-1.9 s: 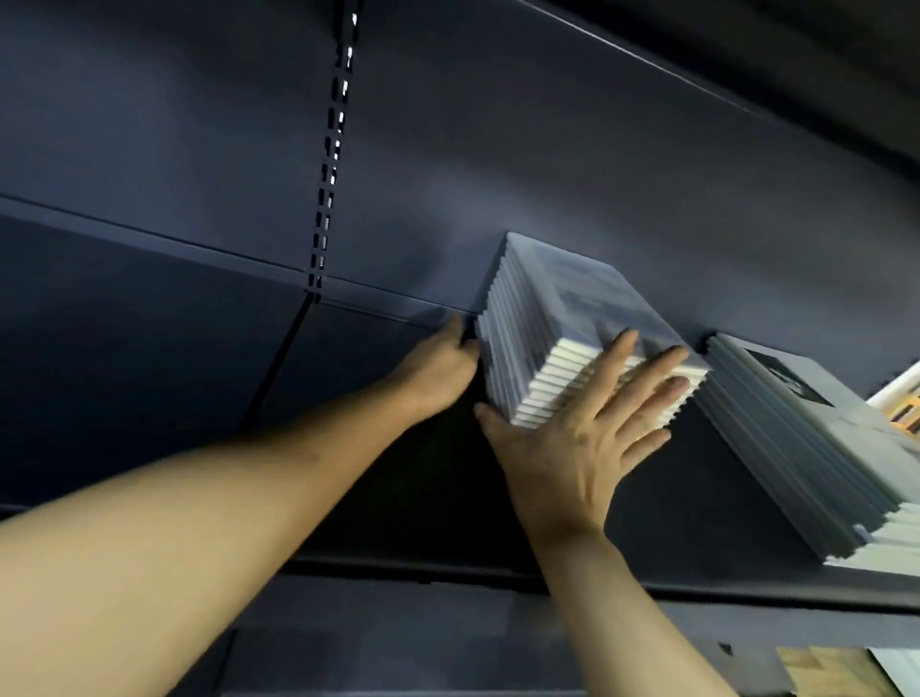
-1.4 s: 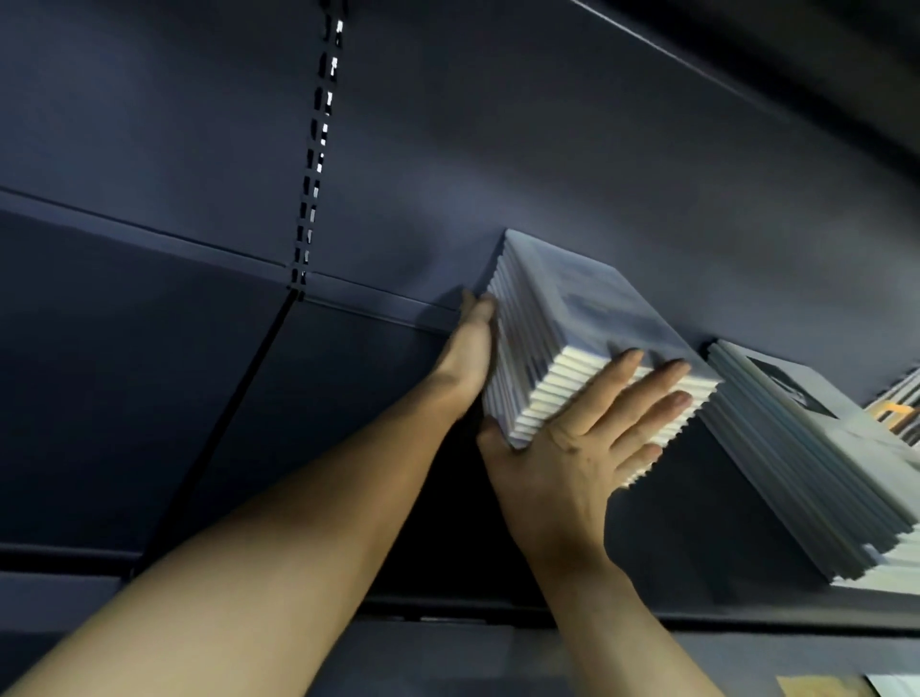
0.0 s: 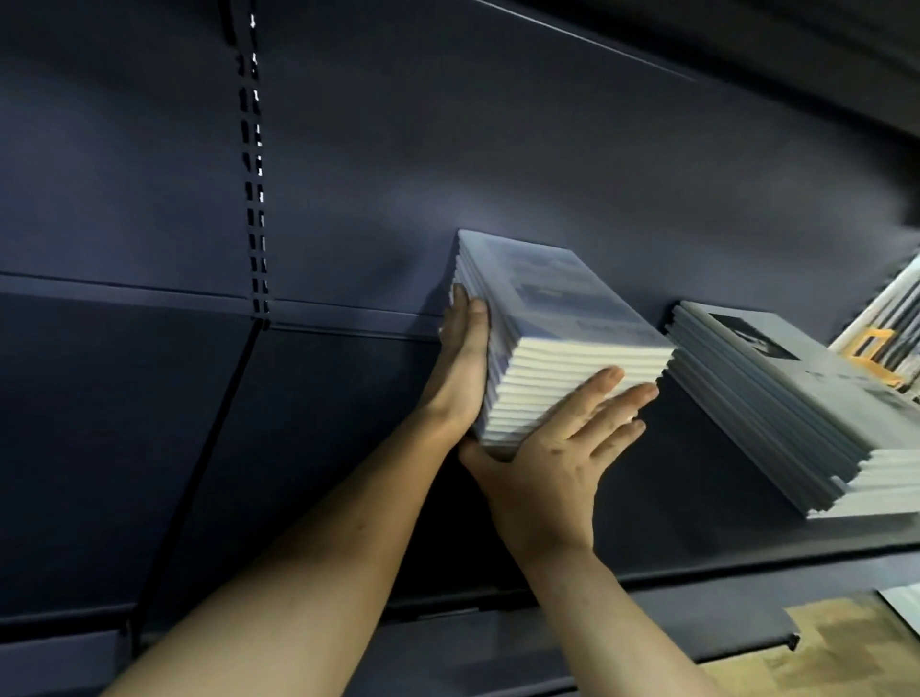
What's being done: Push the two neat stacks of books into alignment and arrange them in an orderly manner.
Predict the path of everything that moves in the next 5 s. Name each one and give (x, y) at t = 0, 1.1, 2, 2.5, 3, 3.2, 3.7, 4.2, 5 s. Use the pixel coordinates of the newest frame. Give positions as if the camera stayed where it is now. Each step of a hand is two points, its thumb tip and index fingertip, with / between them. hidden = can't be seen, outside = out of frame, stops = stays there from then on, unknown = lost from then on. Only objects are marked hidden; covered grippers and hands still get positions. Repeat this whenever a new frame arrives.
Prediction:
stack of blue-covered books: (553, 331) (550, 325) (533, 342) stops
stack of white Time & Memory books: (798, 402) (798, 402) (798, 402) (793, 391) (763, 390) (768, 388) (761, 393) (761, 393) (742, 391)
left hand: (477, 288)/(462, 280) (552, 356)/(503, 286) outside outside/(824, 393) (838, 483)/(787, 386) (897, 483)/(800, 382) (890, 444)/(787, 382) (899, 439)/(792, 381) (877, 481)/(802, 408)
right hand: (452, 431)/(629, 380) (489, 433)/(587, 330) outside (883, 516)/outside (835, 488)/(869, 408) (876, 490)/outside outside outside (890, 491)/outside

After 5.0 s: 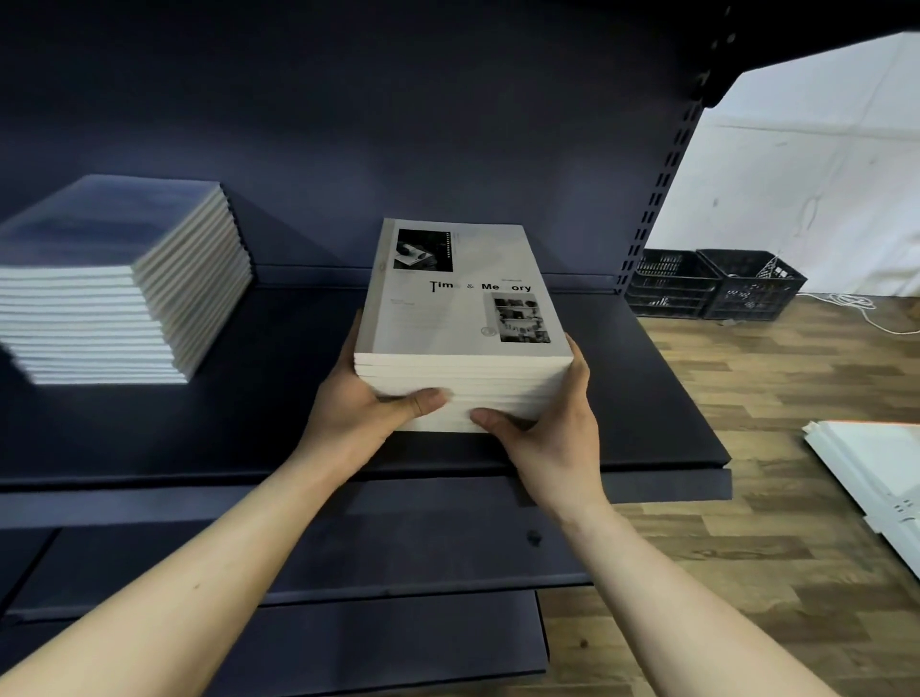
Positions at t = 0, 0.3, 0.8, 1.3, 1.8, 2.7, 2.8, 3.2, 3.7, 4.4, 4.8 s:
stack of white Time & Memory books: (460, 316) (462, 319) (459, 314) (463, 314) (461, 315) (460, 313) (464, 313) (477, 311) (483, 313) (479, 315) (475, 316)
left hand: (449, 399)/(405, 325) (448, 411)/(402, 331) (441, 423)/(395, 343) (443, 423)/(393, 338) (420, 334)/(377, 281) (371, 320)/(403, 320) (361, 312)/(382, 302) (396, 263)/(402, 263) (408, 249)/(422, 265) stops
right hand: (476, 411)/(554, 333) (465, 421)/(561, 328) (482, 417)/(551, 332) (478, 415)/(565, 330) (437, 406)/(509, 323) (355, 340)/(388, 284) (357, 347)/(392, 289) (362, 363)/(395, 305) (368, 384)/(389, 298) stops

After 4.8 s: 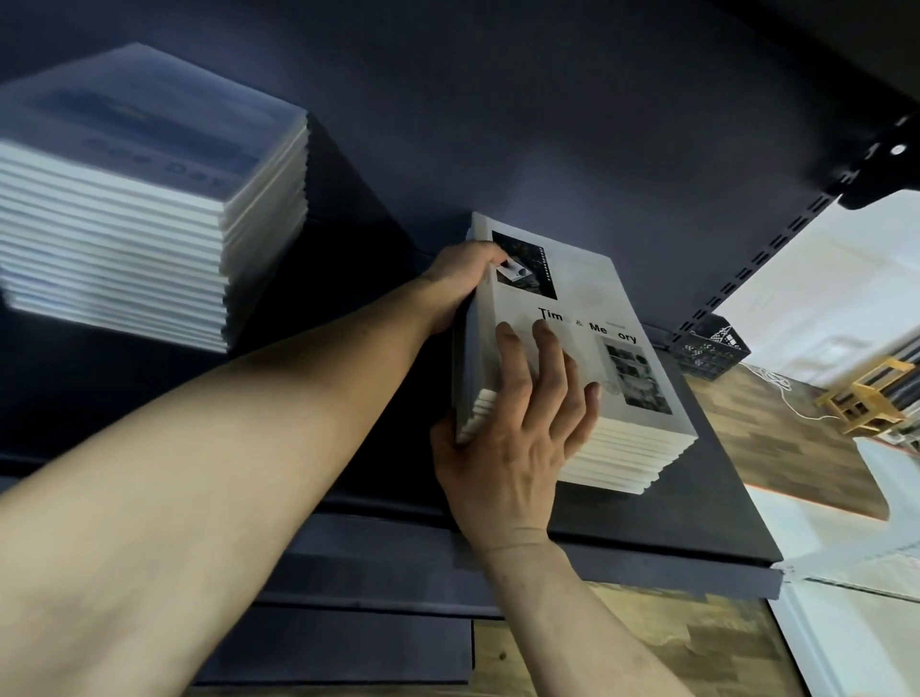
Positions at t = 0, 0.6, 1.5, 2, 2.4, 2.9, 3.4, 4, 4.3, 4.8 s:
stack of blue-covered books: (147, 194) (147, 194) (147, 194) (155, 181) (239, 202) (243, 204) (257, 218) (281, 229) (285, 225) (245, 217)
left hand: (506, 260)/(511, 277) (506, 258)/(496, 294) (24, 297)/(132, 180) outside outside/(29, 178) outside/(36, 177) (29, 118)/(78, 90) (57, 100)/(129, 141) (61, 109)/(167, 154) unknown
right hand: (445, 412)/(513, 327) (445, 415)/(524, 331) (102, 411)/(238, 266) outside outside/(68, 153) (33, 236)/(80, 168) outside/(53, 96) outside/(80, 99) (6, 158)/(71, 95) (5, 161)/(76, 101)

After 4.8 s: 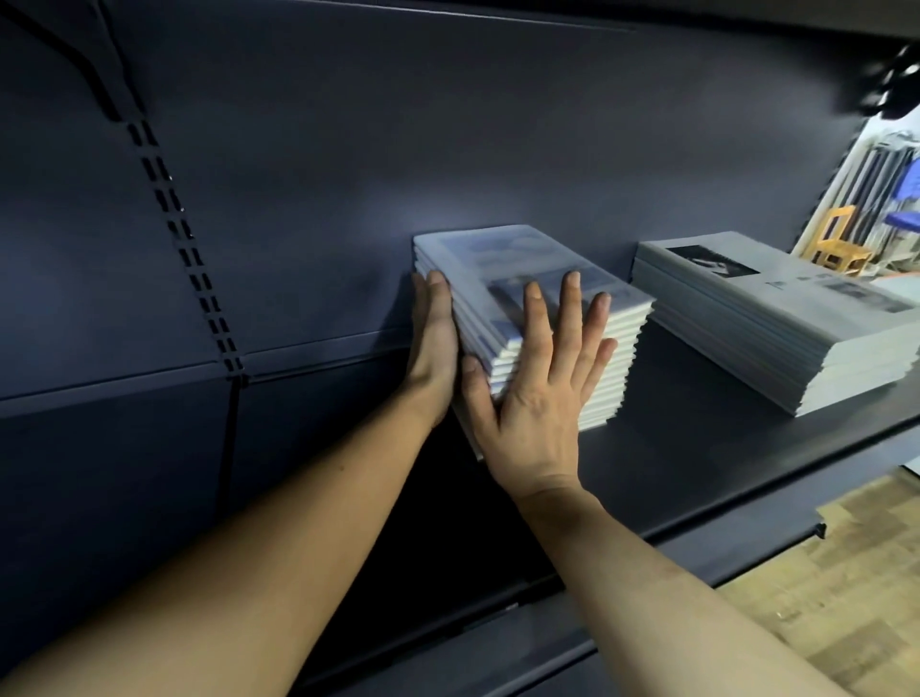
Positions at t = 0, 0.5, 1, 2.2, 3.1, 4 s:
right hand: (475, 351)/(540, 284) (493, 347)/(571, 286) (594, 324)/(667, 303) (563, 326)/(642, 298) (560, 332)/(651, 307) (494, 354)/(557, 287)

